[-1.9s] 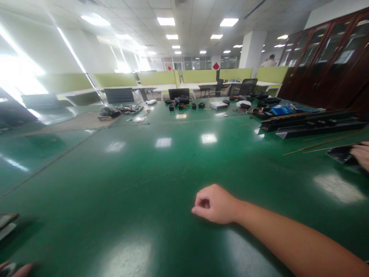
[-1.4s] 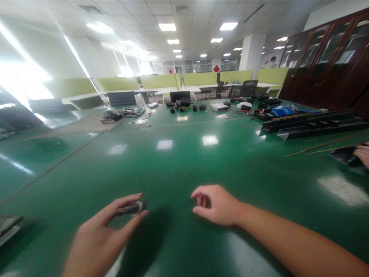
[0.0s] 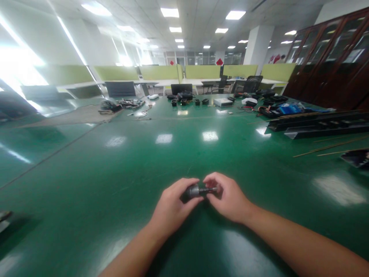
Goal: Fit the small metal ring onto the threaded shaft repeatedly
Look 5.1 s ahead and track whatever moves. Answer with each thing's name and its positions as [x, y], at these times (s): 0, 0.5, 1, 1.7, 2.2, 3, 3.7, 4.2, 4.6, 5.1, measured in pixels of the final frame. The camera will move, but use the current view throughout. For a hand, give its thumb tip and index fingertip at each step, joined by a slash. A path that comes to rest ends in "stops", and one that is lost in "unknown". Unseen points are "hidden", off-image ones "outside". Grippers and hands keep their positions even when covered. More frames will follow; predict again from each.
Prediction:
small metal ring: [218, 189] [204, 191] [204, 193] [204, 194] [204, 195] [204, 194] [204, 194] [204, 193] stops
left hand: [200, 198]/[200, 184] [200, 198]/[201, 189] [200, 200]/[203, 192] [201, 202]/[202, 193] [201, 202]/[202, 194] [201, 202]/[202, 194] [200, 200]/[201, 193] [197, 198]/[198, 190] [195, 197]/[197, 189] [193, 196]/[196, 188]
right hand: [211, 195]/[204, 186] [209, 197]/[203, 191] [207, 199]/[203, 194] [206, 200]/[203, 199] [207, 200]/[204, 199] [206, 200]/[205, 199] [205, 199]/[205, 197] [206, 197]/[206, 196] [207, 196]/[207, 194] [207, 194]/[207, 193]

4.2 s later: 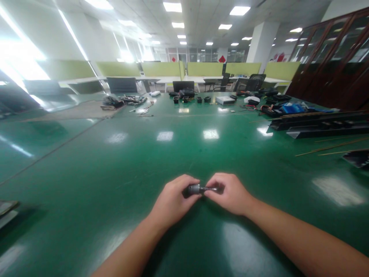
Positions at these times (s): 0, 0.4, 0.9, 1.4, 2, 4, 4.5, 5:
left hand: [199, 194]/[200, 186] [196, 192]/[198, 184] [195, 191]/[198, 183] [193, 190]/[196, 182] [192, 189]/[194, 180] unknown

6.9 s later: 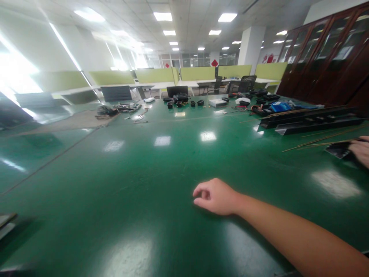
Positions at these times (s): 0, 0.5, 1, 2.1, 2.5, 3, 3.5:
dark metal threaded shaft assembly: [6, 275] [81, 223] [120, 197] [189, 193] stops
right hand: [196, 202]/[194, 199] [196, 204]/[194, 201] [197, 204]/[194, 200] [200, 198]/[194, 185] [202, 197]/[200, 187] [201, 195]/[194, 188] [198, 196]/[194, 193]

